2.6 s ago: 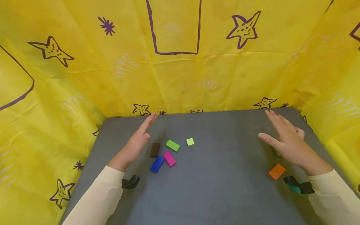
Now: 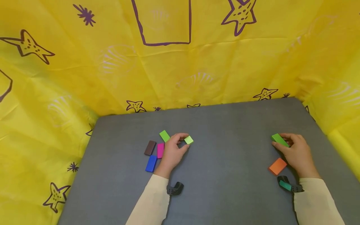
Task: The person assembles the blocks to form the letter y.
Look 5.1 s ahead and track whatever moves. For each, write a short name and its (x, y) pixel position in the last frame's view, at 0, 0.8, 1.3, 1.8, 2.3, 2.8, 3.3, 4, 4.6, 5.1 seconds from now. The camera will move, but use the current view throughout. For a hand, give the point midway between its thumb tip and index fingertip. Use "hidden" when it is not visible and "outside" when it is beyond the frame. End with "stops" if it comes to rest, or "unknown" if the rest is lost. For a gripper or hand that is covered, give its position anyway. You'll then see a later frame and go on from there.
small light green square block: (188, 140) (189, 141) (190, 141) (195, 143) (199, 141) (200, 142) stops
green rectangular block: (280, 141) (275, 137) (261, 130) (235, 131) (214, 135) (211, 137) (210, 136) stops
left hand: (187, 141) (188, 141) (189, 142) (195, 144) (199, 143) stops
right hand: (277, 140) (273, 136) (258, 131) (231, 132) (210, 137) (211, 137) (212, 134) stops

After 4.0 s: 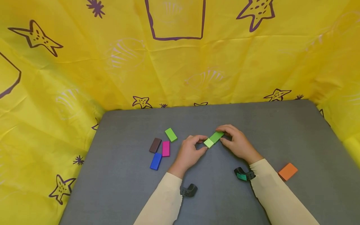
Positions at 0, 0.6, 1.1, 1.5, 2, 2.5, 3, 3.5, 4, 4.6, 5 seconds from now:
left hand: (206, 144) (206, 143) (206, 144) (206, 144) (206, 143) (206, 144) (199, 134) (177, 129) (181, 131) (217, 151) (218, 156)
right hand: (217, 135) (217, 134) (217, 134) (217, 134) (217, 134) (220, 131) (240, 124) (281, 124) (304, 139) (305, 157) (294, 164)

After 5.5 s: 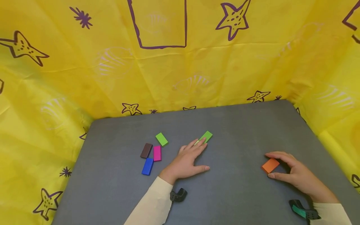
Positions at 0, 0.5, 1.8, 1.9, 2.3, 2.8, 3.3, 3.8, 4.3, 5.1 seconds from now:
orange rectangular block: (271, 165) (271, 165) (270, 156) (269, 155) (262, 149) (247, 142) (234, 134) (226, 128) (218, 125) (216, 127)
right hand: (267, 165) (265, 163) (270, 156) (268, 155) (261, 150) (245, 142) (232, 135) (223, 128) (216, 125) (218, 126)

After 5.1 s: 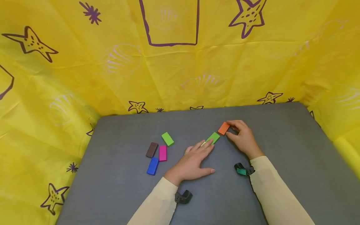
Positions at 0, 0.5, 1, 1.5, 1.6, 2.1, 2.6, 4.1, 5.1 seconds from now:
right hand: (226, 128) (225, 128) (224, 129) (224, 129) (223, 129) (224, 129) (224, 128) (224, 133) (206, 158)

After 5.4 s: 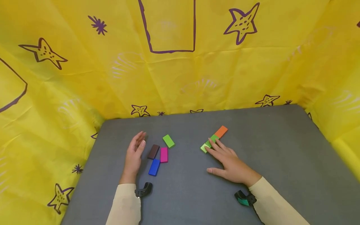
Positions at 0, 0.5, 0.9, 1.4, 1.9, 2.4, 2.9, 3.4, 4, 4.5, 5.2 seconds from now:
green rectangular block: (168, 141) (168, 141) (168, 141) (169, 140) (166, 139) (166, 134) (172, 131) (180, 127) (193, 129) (197, 133) (199, 135)
left hand: (140, 137) (146, 137) (162, 136) (166, 140) (164, 139) (163, 134) (168, 132) (178, 127) (191, 129) (196, 132) (197, 135)

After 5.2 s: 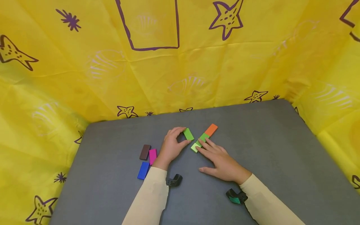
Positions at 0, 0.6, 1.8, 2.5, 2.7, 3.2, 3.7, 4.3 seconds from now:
left hand: (186, 135) (188, 137) (181, 127) (148, 119) (131, 117) (113, 125) (121, 134) (138, 147)

